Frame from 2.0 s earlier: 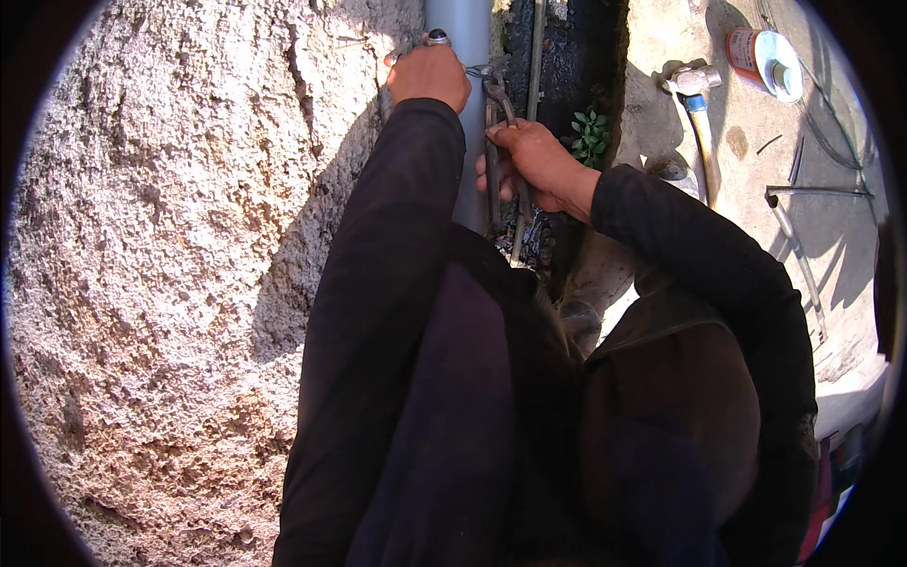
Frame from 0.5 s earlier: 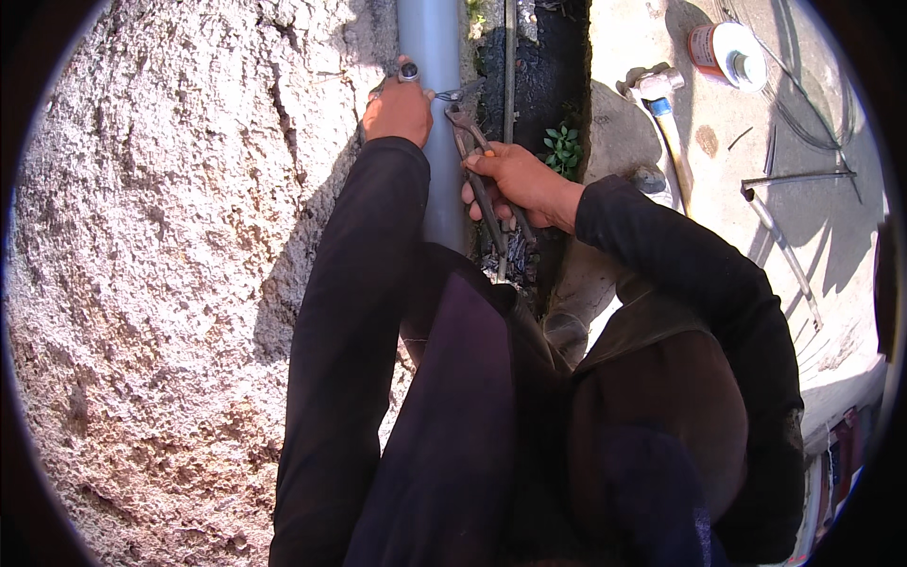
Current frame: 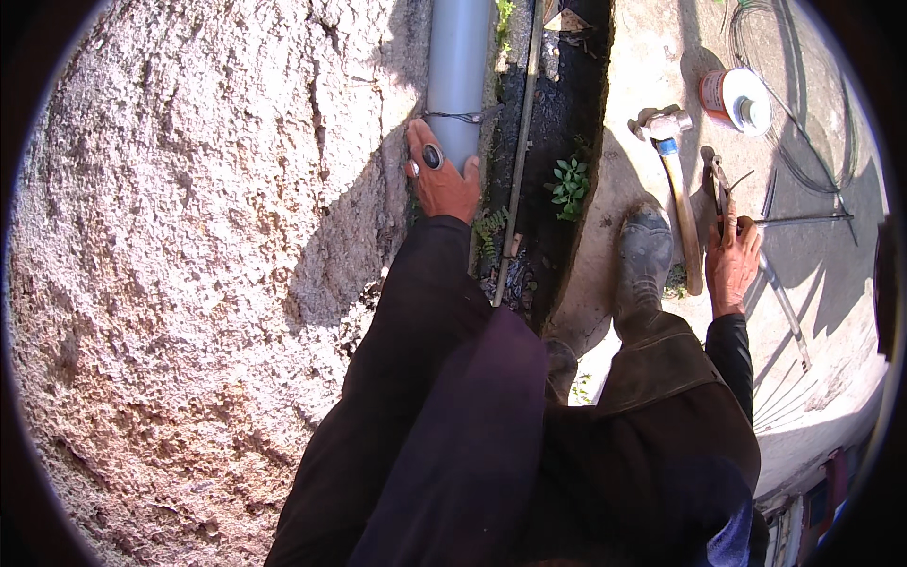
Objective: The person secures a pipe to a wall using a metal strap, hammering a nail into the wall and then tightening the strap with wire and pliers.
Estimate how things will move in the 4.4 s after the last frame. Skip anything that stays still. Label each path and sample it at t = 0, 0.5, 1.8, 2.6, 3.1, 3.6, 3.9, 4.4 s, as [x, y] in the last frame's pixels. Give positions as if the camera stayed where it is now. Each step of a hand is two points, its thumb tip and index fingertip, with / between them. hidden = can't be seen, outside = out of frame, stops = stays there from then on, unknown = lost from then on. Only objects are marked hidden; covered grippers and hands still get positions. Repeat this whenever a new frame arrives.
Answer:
wooden-handled hammer with blue band: [677, 191] [661, 181] [520, 159] [543, 151] [534, 139] [530, 145] [573, 141] [657, 170]
left hand: [469, 155]/[417, 119] [475, 147]/[442, 107] unknown
right hand: [713, 221]/[729, 192] [678, 217]/[688, 212] [576, 170]/[580, 153] [576, 162]/[590, 156] [570, 160]/[582, 153] [567, 162]/[586, 160] [599, 167]/[610, 169] [660, 199]/[666, 198]

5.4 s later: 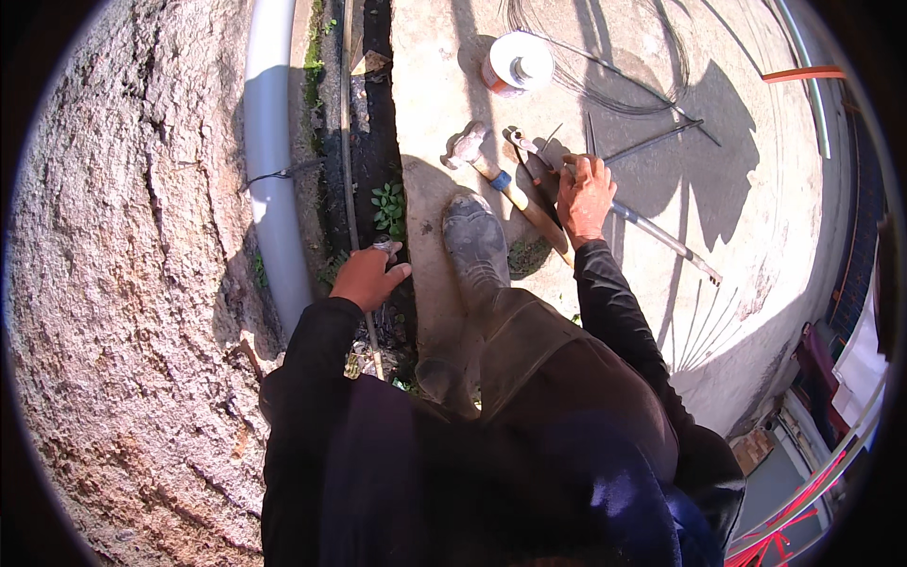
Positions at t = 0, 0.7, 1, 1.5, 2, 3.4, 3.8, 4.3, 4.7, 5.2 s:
wooden-handled hammer with blue band: [519, 198] [519, 198] [519, 198] [519, 198] [519, 198] [491, 158] [515, 193] [556, 214] stops
dark metal chisel rod: [652, 142] [652, 142] [652, 142] [652, 142] [652, 142] [652, 142] [652, 142] [635, 149] [632, 150] [638, 115]
short thin metal nail: [553, 133] [553, 133] [553, 133] [534, 124] [475, 173] [437, 140] [414, 134] [463, 187] [438, 221] hidden
left hand: [404, 266]/[390, 239] [465, 241]/[460, 222] [471, 186]/[474, 178] [453, 197]/[459, 188] [460, 201]/[455, 199] [434, 152]/[427, 156] [420, 155]/[416, 163] [467, 194]/[473, 184] [431, 188]/[440, 189] [403, 192]/[409, 199]
right hand: [564, 170]/[571, 159] [579, 138]/[585, 136] [506, 179]/[509, 172] [530, 137]/[531, 144] [472, 189]/[473, 192] [504, 175]/[506, 159] [521, 215]/[531, 197] [610, 175]/[605, 154] [607, 148]/[606, 138] [602, 95]/[611, 72]

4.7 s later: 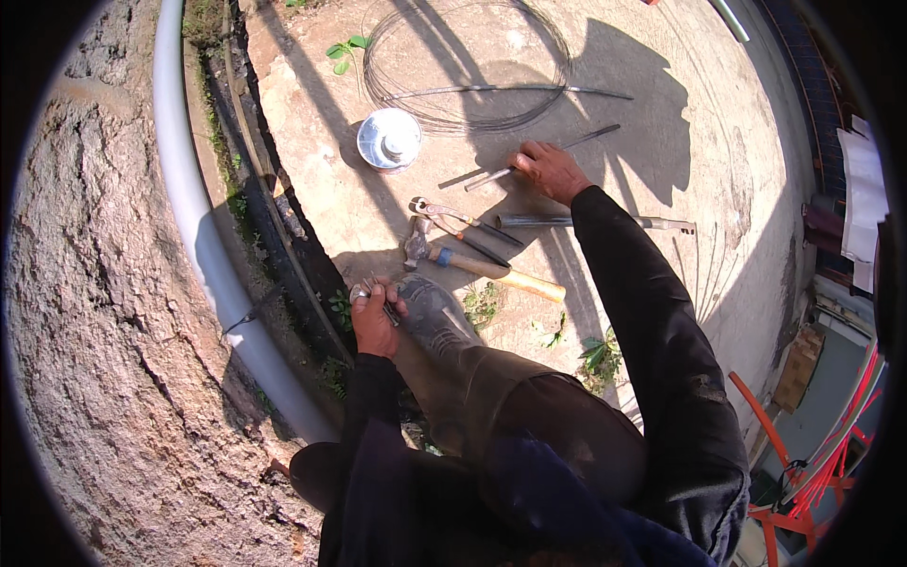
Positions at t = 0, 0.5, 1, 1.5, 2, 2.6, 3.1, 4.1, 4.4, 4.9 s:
long metal pincer pliers: [456, 225] [456, 225] [456, 225] [450, 224] [423, 238] [359, 242] hidden hidden hidden hidden
wooden-handled hammer with blue band: [479, 266] [479, 266] [479, 266] [479, 266] [482, 264] [319, 173] [330, 199] hidden hidden hidden
red can with white top: [390, 140] [390, 140] [390, 140] [390, 140] [390, 140] [390, 140] [403, 194] hidden hidden hidden
coil of thin wire: [468, 64] [468, 64] [468, 64] [512, 91] [520, 133] [468, 83] [377, 106] hidden hidden hidden
metal tube with notched end: [595, 221] [595, 221] [595, 221] [595, 221] [586, 219] [544, 139] [427, 159] hidden hidden hidden
dark metal chisel rod: [546, 155] [535, 114] [555, 128] [560, 168] [590, 209] [562, 154] hidden hidden hidden hidden
long thin metal blade: [517, 88] [517, 88] [536, 113] [538, 156] [548, 205] [515, 110] [381, 127] hidden hidden hidden
left hand: [373, 281]/[382, 278] [352, 293]/[361, 296] [469, 286]/[482, 256] [487, 250]/[484, 241] [473, 251]/[469, 248] [369, 163]/[363, 172] [403, 214]/[406, 217] unknown
right hand: [520, 165]/[514, 156] [494, 116]/[494, 88] [512, 133]/[513, 104] [554, 162]/[558, 155] [565, 226]/[567, 203] [539, 163]/[548, 146] [455, 195]/[449, 166] unknown

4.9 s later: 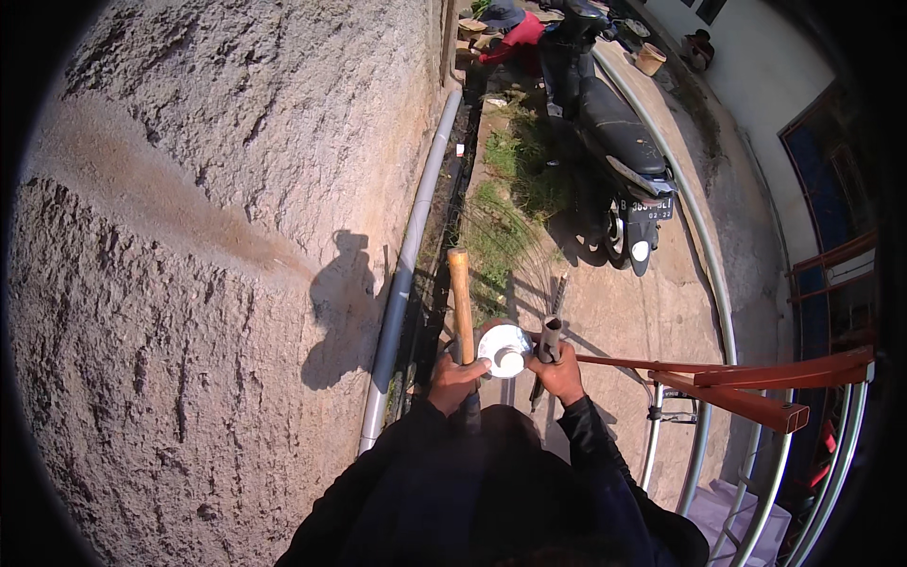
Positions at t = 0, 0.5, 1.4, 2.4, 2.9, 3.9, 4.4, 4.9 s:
wooden-handled hammer with blue band: [465, 333] [453, 223] [514, 207] [486, 214] [497, 216] stops
red can with white top: [505, 349] [495, 227] [533, 205] [520, 213] stops
coil of thin wire: [490, 280] [496, 150] hidden [545, 185] stops
metal tube with notched end: [550, 343] [531, 199] [548, 197] [542, 224] stops
long thin metal blade: [557, 305] [525, 172] [549, 179] [537, 188] [537, 188] [541, 201] [543, 210] [557, 184]
left hand: [487, 362]/[480, 371] [482, 239]/[483, 247] [527, 216]/[523, 218] [496, 222]/[492, 228] [501, 225]/[489, 227] [463, 240]/[459, 246] [454, 236]/[452, 241] [451, 212]/[453, 214]
right hand: [526, 358]/[529, 349] [517, 230]/[518, 223] [543, 209]/[545, 212] [547, 224]/[554, 221] [556, 232]/[573, 223] [545, 243]/[552, 242] [550, 260]/[552, 261] [560, 246]/[573, 239]

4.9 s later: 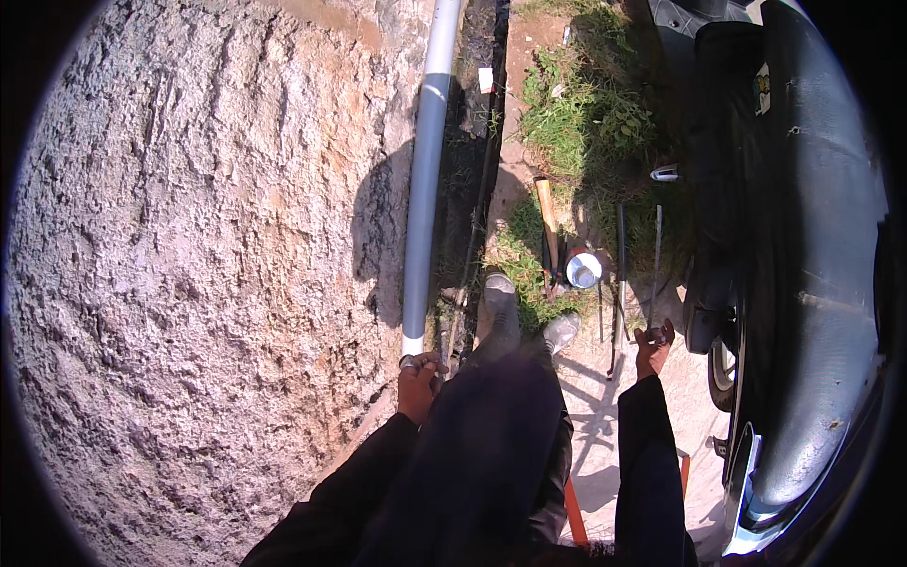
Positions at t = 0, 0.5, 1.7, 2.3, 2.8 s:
long thin metal blade: [656, 269] [743, 336] [631, 447] [613, 451] hidden
left hand: [428, 360]/[435, 354] [390, 416]/[391, 412] [457, 486]/[460, 483] [481, 486]/[481, 483] [512, 485]/[516, 482]
right hand: [638, 331]/[664, 318] [701, 337]/[707, 330] [685, 401]/[689, 399] [689, 386]/[696, 388] [674, 313]/[679, 311]

